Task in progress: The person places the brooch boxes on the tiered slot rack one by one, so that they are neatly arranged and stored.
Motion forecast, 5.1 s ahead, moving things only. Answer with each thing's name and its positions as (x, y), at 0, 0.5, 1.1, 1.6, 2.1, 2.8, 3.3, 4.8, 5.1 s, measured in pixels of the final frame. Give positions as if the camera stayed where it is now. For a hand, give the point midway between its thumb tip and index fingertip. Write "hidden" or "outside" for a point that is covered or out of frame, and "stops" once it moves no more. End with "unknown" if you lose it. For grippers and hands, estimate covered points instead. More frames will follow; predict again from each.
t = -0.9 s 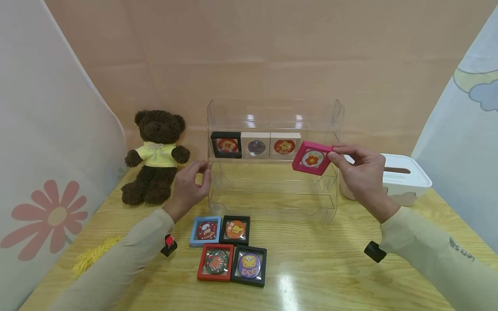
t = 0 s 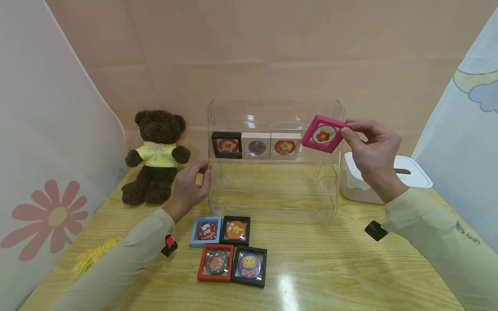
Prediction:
pink brooch box with flower badge: (324, 134) (328, 125) (322, 130) (318, 136) (317, 141) (315, 146) stops
right hand: (352, 124) (357, 112) (345, 119) (337, 124) (335, 129) (334, 136) (333, 138) (267, 252) (264, 261)

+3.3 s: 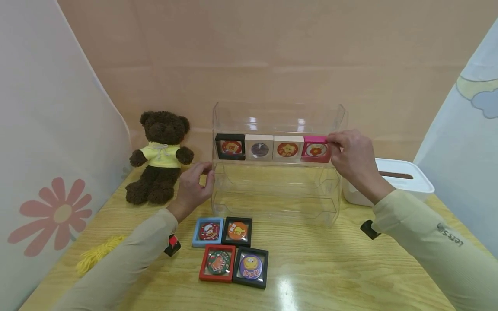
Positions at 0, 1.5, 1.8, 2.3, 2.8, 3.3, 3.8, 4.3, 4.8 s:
black brooch box with purple badge: (251, 267) (251, 267) (251, 267) (251, 267) (252, 268) (255, 270) (258, 270) (264, 268) (274, 259)
right hand: (335, 141) (269, 252) (265, 261) (262, 268) (265, 272) (267, 274) (272, 269) (282, 262) (293, 252)

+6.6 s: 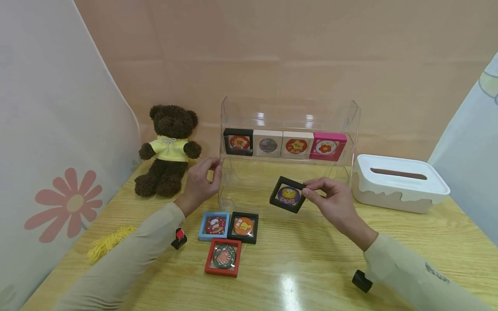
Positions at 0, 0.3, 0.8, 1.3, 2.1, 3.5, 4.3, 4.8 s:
black brooch box with purple badge: (289, 195) (285, 188) (280, 180) (270, 169) (253, 164) (239, 173) stops
right hand: (311, 193) (308, 186) (303, 178) (291, 167) (272, 162) (252, 168) (254, 168) (256, 197)

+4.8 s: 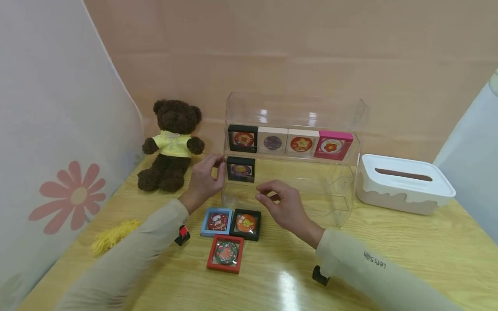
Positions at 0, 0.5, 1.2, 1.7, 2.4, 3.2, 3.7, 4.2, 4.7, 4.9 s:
black brooch box with orange badge: (246, 224) (246, 224) (246, 224) (247, 225) (249, 228) (250, 227) (250, 227) (250, 223) (253, 220) (255, 219)
right hand: (260, 195) (260, 222) (258, 225) (261, 228) (261, 226) (261, 229) (261, 227) (263, 220) (267, 217) (270, 215)

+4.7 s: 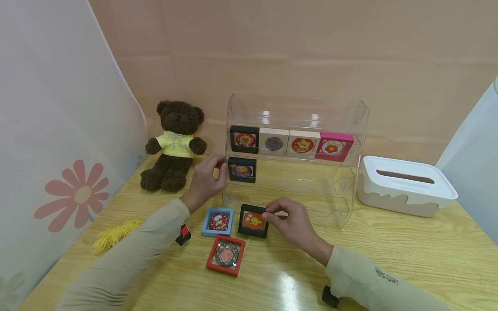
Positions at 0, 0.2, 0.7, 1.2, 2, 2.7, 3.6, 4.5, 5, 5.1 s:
black brooch box with orange badge: (254, 220) (256, 219) (267, 204) (273, 189) (277, 167) (276, 164) (271, 171) stops
right hand: (268, 218) (271, 215) (283, 201) (290, 185) (297, 164) (294, 161) (288, 166) (284, 169) (292, 168) (293, 169)

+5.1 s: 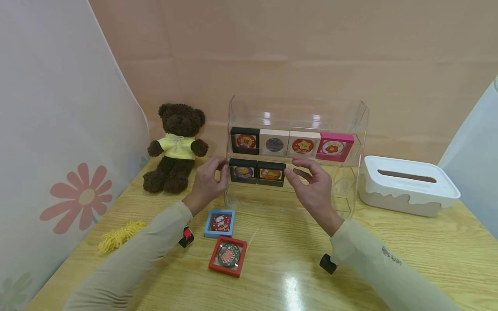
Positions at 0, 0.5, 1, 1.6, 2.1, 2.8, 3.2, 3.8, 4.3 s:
red brooch box with green badge: (228, 256) (228, 256) (228, 256) (228, 256) (228, 255) (233, 257) (236, 259) (245, 254) (261, 239)
right hand: (293, 169) (266, 198) (250, 235) (243, 257) (240, 258) (245, 261) (247, 259) (257, 249) (275, 235)

